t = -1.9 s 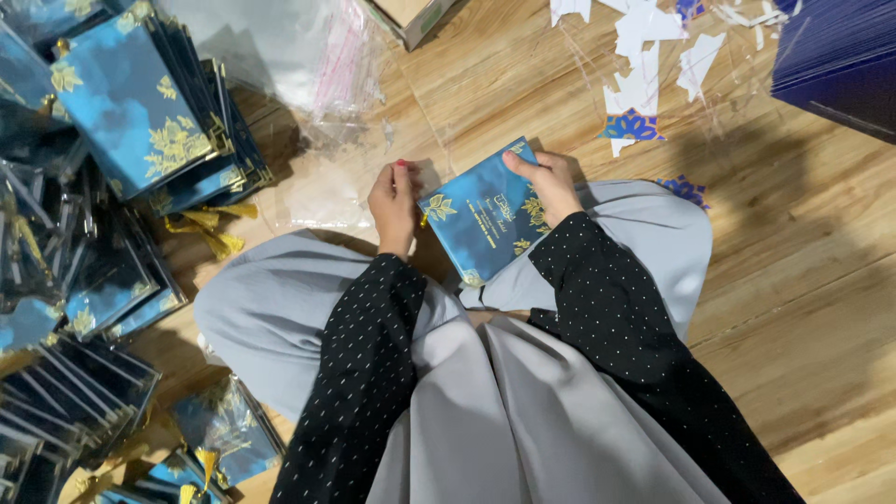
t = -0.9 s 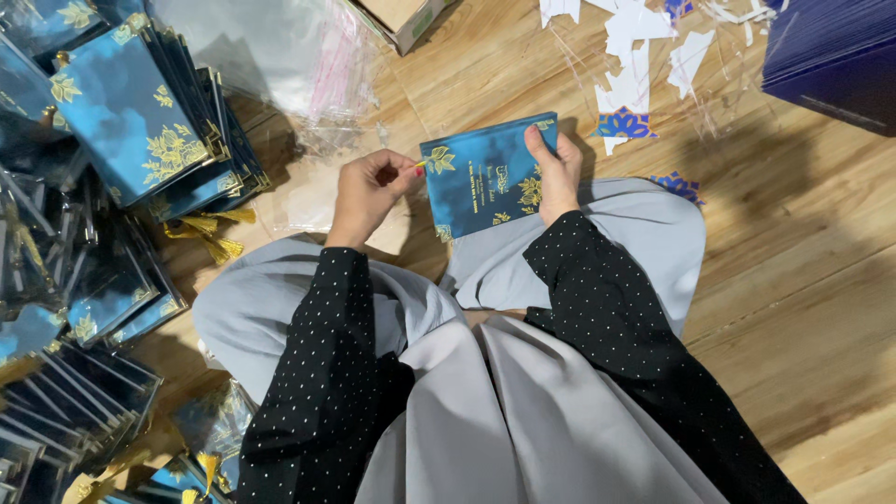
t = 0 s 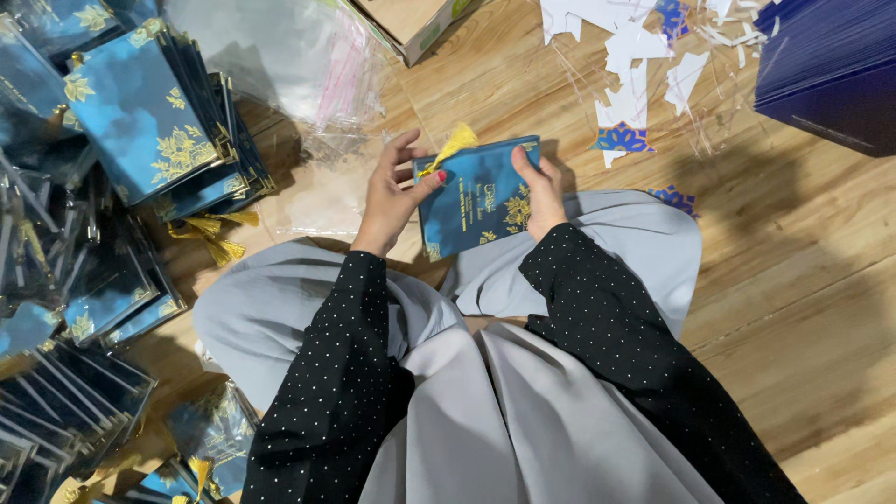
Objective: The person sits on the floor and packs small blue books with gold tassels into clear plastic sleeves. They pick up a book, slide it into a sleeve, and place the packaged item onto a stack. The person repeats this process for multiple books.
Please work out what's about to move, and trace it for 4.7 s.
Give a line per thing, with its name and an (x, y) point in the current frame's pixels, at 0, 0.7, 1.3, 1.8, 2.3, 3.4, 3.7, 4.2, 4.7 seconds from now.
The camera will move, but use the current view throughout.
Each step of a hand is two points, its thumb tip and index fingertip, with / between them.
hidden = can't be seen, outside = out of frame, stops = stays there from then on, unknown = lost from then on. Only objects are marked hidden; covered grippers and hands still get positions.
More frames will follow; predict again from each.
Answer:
blue book with gold tassel: (476, 197) (465, 195) (475, 205) (516, 178) (503, 196) (520, 173) (515, 174) (507, 190) (502, 187)
clear plastic sleeve: (329, 200) (329, 200) (329, 200) (338, 199) (370, 186) (378, 196) (377, 195) (375, 200) (388, 206)
left hand: (442, 171)/(418, 139) (437, 151)/(421, 111) (452, 163)/(442, 129) (438, 192)/(408, 191) (424, 193)/(420, 197) (446, 214)/(447, 215) (440, 206)/(439, 207) (428, 191)/(427, 184) (425, 177)/(415, 167)
right hand: (514, 147)/(516, 158) (498, 139)/(506, 147) (464, 164)/(509, 153) (503, 134)/(539, 149) (491, 162)/(557, 156) (518, 139)/(584, 148) (513, 143)/(575, 152) (498, 153)/(563, 153) (495, 152)/(560, 151)

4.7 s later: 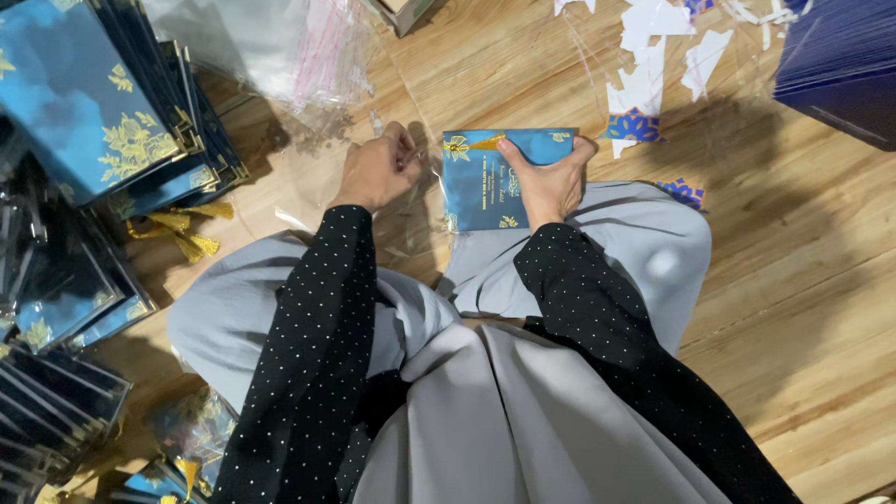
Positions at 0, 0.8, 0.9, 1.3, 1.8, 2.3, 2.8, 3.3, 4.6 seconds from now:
blue book with gold tassel: (507, 179) (499, 176) (496, 179) (490, 180) (486, 184) (508, 162) (464, 134) (501, 194) (502, 202)
clear plastic sleeve: (381, 196) (380, 198) (380, 198) (376, 196) (383, 190) (385, 140) (441, 75) (492, 107) (478, 124)
left hand: (421, 164)/(410, 152) (422, 135)/(432, 152) (423, 136)/(433, 150) (436, 146)/(443, 148) (460, 148)/(467, 145) (401, 177)/(365, 194) (409, 113)/(377, 85) (454, 161)/(446, 150) (476, 193)/(465, 193)
right hand: (502, 142)/(571, 141) (494, 140)/(567, 128) (491, 143)/(564, 129) (485, 147)/(557, 128) (473, 153)/(547, 130) (519, 125)/(552, 136) (501, 170)/(509, 183) (539, 156)/(537, 145) (535, 173)/(535, 174)

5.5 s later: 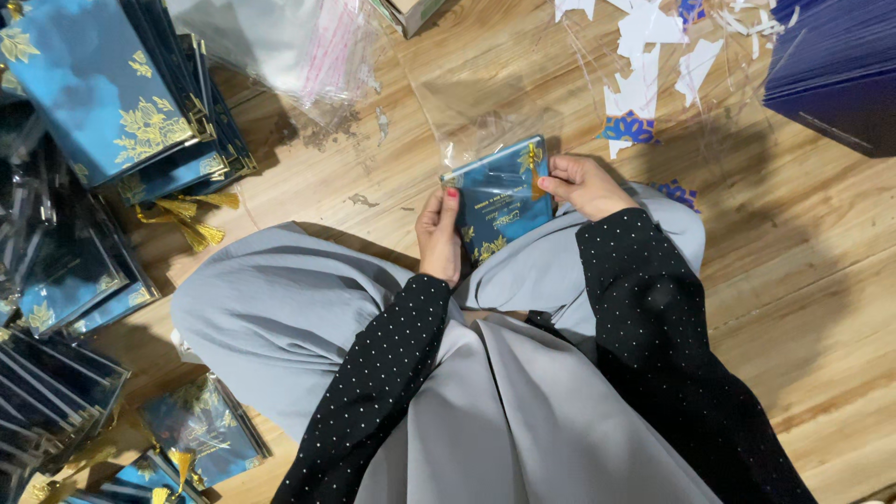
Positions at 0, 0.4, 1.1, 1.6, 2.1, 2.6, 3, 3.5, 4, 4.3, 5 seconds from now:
blue book with gold tassel: (500, 199) (481, 183) (468, 138) (480, 138) (482, 141) (478, 128) (478, 118) (472, 145) (479, 155) (476, 147) (472, 150)
clear plastic sleeve: (483, 133) (467, 141) (455, 108) (462, 94) (471, 99) (467, 96) (475, 78) (465, 96) (474, 108) (471, 107) (469, 125)
left hand: (449, 188)/(448, 175) (457, 183)/(443, 188) (425, 142)/(419, 137) (424, 142)/(423, 118) (418, 139)/(418, 121) (428, 147)/(417, 124) (429, 133)/(420, 117) (431, 172)/(420, 151) (455, 190)/(436, 135) (405, 145)/(409, 129) (440, 177)/(428, 151)
right hand: (534, 185)/(535, 184) (524, 198)/(529, 182) (508, 184)/(505, 178) (512, 183)/(508, 176) (507, 189)/(503, 184) (516, 186)/(514, 180) (522, 160)/(543, 130) (506, 146)/(517, 123) (508, 159)/(523, 157) (505, 153)/(514, 147) (526, 154)/(525, 155)

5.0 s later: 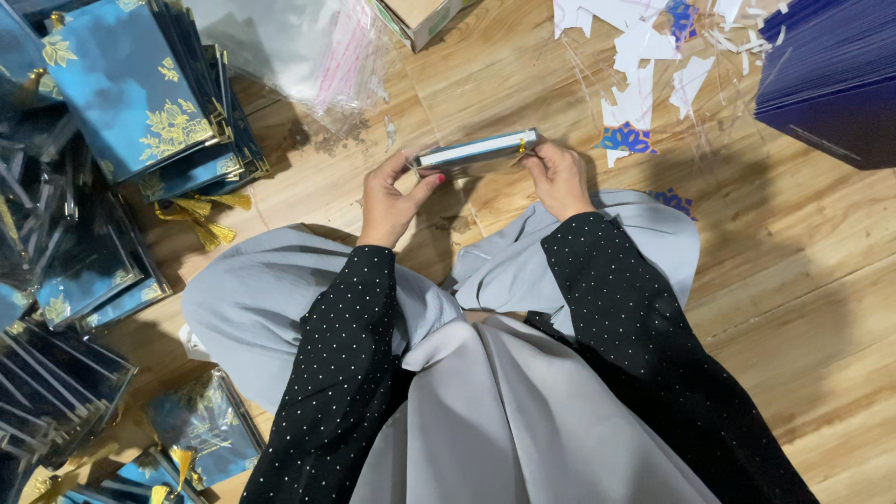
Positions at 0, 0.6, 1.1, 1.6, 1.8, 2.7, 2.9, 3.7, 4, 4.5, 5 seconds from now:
blue book with gold tassel: (476, 153) (477, 155) (477, 157) (479, 167) (482, 166) (479, 165) (477, 160) (475, 156) (476, 156) (477, 159) (482, 172)
clear plastic sleeve: (473, 129) (476, 144) (475, 149) (479, 161) (482, 159) (480, 157) (476, 153) (475, 151) (476, 152) (477, 154) (482, 164)
left hand: (445, 176)/(434, 150) (448, 175)/(440, 153) (442, 178)/(430, 145) (436, 186)/(428, 166) (437, 187)/(428, 166) (435, 187)/(426, 168) (434, 185)/(424, 165) (444, 184)/(437, 168) (442, 186)/(436, 177) (447, 190)/(439, 186) (443, 193)/(438, 190)
right hand: (528, 158)/(527, 159) (520, 158)/(530, 165) (514, 163)/(529, 155) (519, 165)/(526, 141) (526, 154)/(523, 143) (524, 145)/(521, 129) (521, 145)/(519, 125) (513, 163)/(516, 161) (508, 161)/(524, 167) (512, 168)/(524, 166) (455, 237)/(444, 201)

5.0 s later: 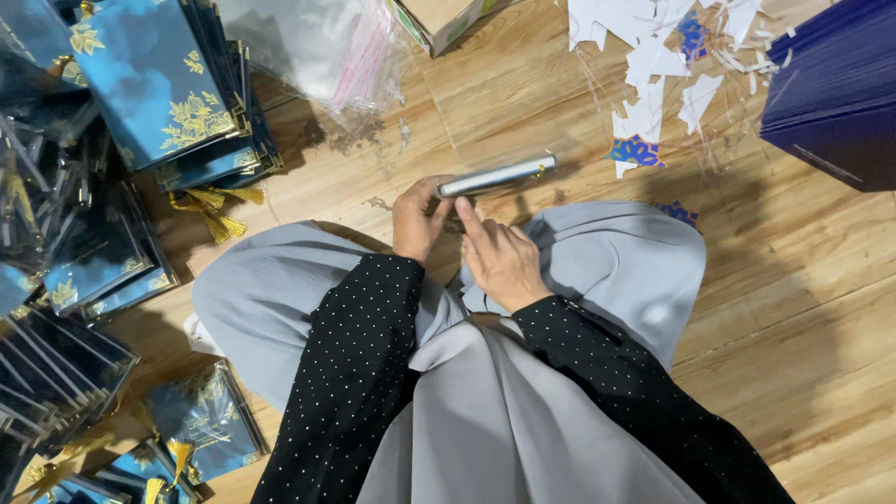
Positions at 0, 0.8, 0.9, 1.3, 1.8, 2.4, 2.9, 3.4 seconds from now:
blue book with gold tassel: (496, 178) (504, 194) (493, 208) (478, 183) (481, 176) (483, 177) (494, 190) (500, 202)
clear plastic sleeve: (496, 169) (510, 182) (500, 195) (486, 177) (489, 166) (491, 167) (498, 181) (501, 190)
left hand: (457, 196)/(452, 193) (459, 195)/(462, 180) (454, 193)/(459, 178) (429, 189)/(401, 148) (427, 214)/(420, 168) (423, 204)/(423, 161) (433, 196)/(431, 175) (445, 230)/(441, 207)
right hand: (469, 238)/(461, 203) (525, 227)/(577, 218) (519, 234)/(576, 212) (496, 211)/(515, 228) (493, 213)/(508, 222) (494, 212)/(508, 223) (517, 206)/(520, 209) (517, 201)/(524, 199)

